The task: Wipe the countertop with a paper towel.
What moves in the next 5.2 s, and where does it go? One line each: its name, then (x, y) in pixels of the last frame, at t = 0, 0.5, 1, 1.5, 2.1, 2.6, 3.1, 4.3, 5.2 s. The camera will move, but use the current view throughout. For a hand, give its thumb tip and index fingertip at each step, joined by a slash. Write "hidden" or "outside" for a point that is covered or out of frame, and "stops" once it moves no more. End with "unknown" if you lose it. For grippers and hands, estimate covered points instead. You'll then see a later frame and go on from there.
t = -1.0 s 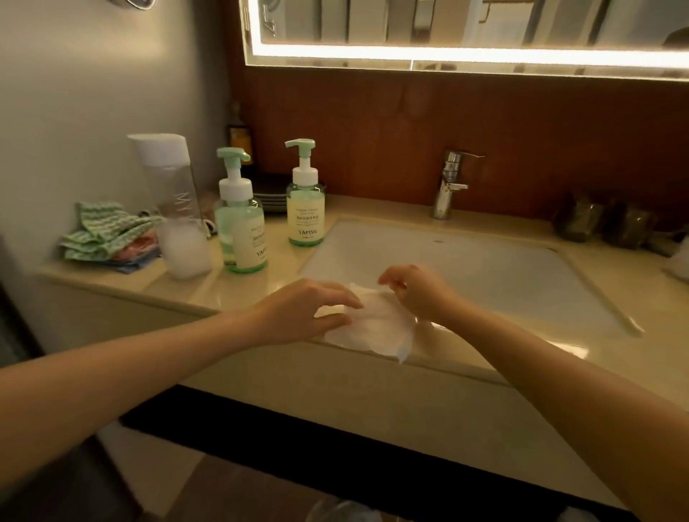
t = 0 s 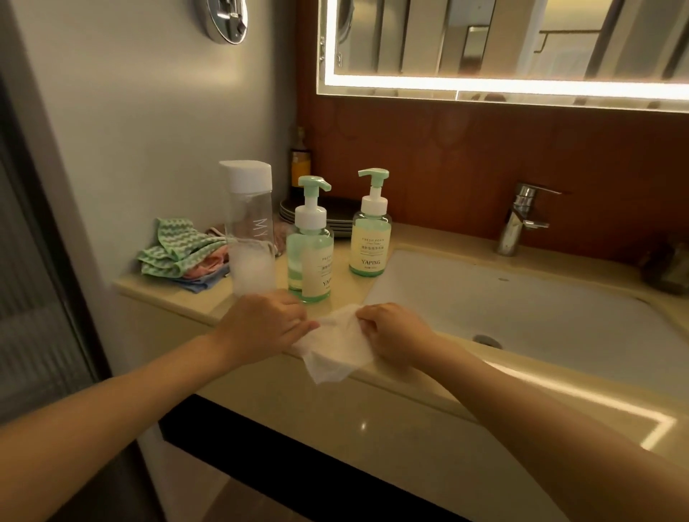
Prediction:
white paper towel: (336, 343) (343, 325) (358, 302) (356, 303) (359, 283) (361, 269) (358, 269) (472, 369) outside
green pump soap bottle: (370, 236) (370, 236) (367, 235) (335, 221) (335, 221) (335, 221) (335, 221) (335, 221) hidden
green pump soap bottle: (310, 254) (310, 254) (307, 247) (305, 244) (299, 243) (296, 245) (303, 244) (303, 244) hidden
left hand: (321, 312)/(300, 323) (335, 316)/(339, 312) (348, 293)/(350, 301) (348, 293)/(353, 293) (350, 278)/(350, 280) (341, 266)/(341, 261) (355, 275)/(352, 270) (453, 378)/(457, 366) (683, 474)/outside
right hand: (362, 319)/(363, 328) (356, 304)/(355, 304) (380, 266)/(380, 251) (359, 256)/(355, 255) (364, 270)/(359, 272) (358, 256)/(354, 256) (360, 269)/(350, 266) (490, 370)/(492, 363) outside

